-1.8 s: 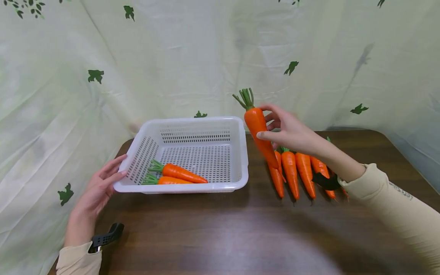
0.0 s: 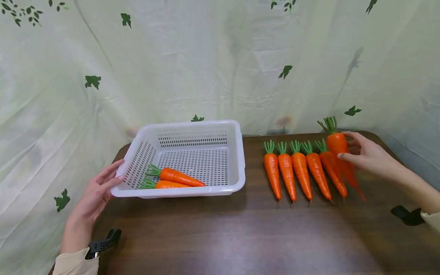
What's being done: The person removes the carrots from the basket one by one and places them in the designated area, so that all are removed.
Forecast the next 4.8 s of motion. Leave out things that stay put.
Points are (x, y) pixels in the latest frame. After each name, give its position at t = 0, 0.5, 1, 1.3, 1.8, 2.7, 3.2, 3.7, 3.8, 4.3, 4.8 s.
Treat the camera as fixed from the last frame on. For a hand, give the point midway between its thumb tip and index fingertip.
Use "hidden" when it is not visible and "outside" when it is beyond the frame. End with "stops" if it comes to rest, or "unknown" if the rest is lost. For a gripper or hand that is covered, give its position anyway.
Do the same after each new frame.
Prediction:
orange carrot with long thin root: (342, 158) (353, 163) (350, 167) (348, 167) stops
right hand: (332, 144) (342, 153) (341, 158) (338, 158) (339, 155) (310, 154) (282, 158) (259, 161) (253, 161) (227, 158) (202, 148)

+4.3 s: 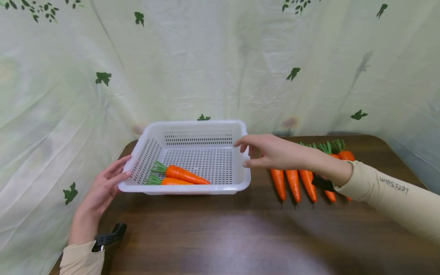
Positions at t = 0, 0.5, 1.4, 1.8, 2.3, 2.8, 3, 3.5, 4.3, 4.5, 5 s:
orange carrot with green top: (185, 175) (185, 175) (185, 175) (185, 175) (185, 176) (186, 175) (185, 174) (183, 163) (186, 147) (188, 143) (202, 137)
right hand: (233, 157) (209, 146) (170, 146) (163, 155) (165, 169) (168, 172) (167, 169) (163, 159) (170, 138) (173, 133) (190, 122)

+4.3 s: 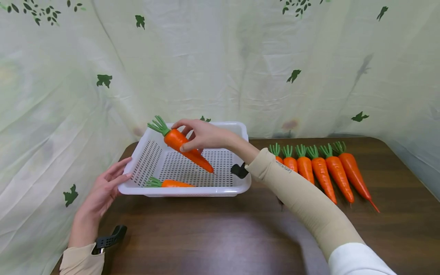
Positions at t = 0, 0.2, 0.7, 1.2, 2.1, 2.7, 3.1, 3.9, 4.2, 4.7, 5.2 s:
orange carrot with green top: (186, 149) (189, 145) (203, 139) (220, 139) (252, 150) (273, 159) (292, 167) (337, 167) (354, 166) (369, 168) (374, 168)
right hand: (170, 140) (173, 135) (190, 124) (207, 123) (239, 135) (258, 144) (276, 150) (322, 152) (339, 152) (352, 153) (361, 155)

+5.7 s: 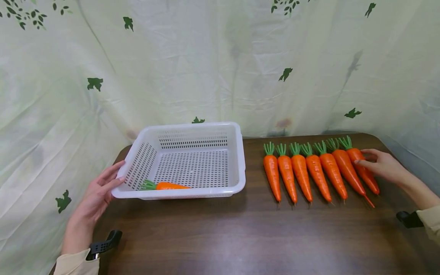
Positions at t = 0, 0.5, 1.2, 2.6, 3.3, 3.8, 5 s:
orange carrot with green top: (363, 169) (351, 171) stops
right hand: (352, 157) (354, 149) (329, 146) (257, 164) (221, 160) (189, 160) (157, 174)

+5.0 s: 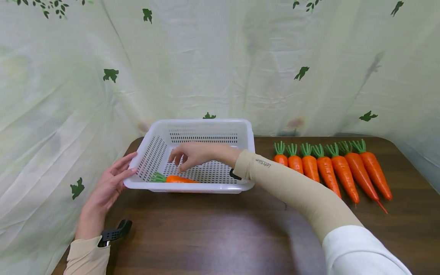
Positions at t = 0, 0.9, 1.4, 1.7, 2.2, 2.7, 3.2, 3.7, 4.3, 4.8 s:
light orange carrot with green top: (182, 180) (182, 180) (185, 176) (185, 165) (187, 143) (205, 131) (223, 138) (249, 143) (282, 153) (317, 155)
right hand: (168, 167) (169, 182) (168, 173) (168, 161) (172, 136) (191, 118) (210, 123) (238, 128) (271, 137) (305, 137)

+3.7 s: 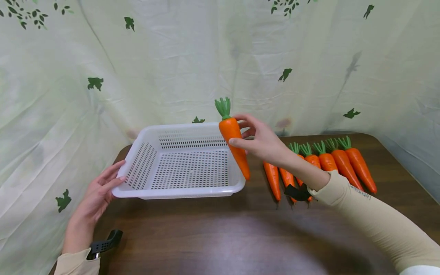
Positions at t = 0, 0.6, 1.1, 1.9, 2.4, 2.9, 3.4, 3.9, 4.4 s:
light orange carrot with green top: (235, 145) (268, 153) (302, 153) (347, 159) (365, 159) (376, 159) (377, 164) stops
right hand: (224, 131) (257, 138) (291, 137) (335, 141) (355, 143) (366, 145) (368, 153) stops

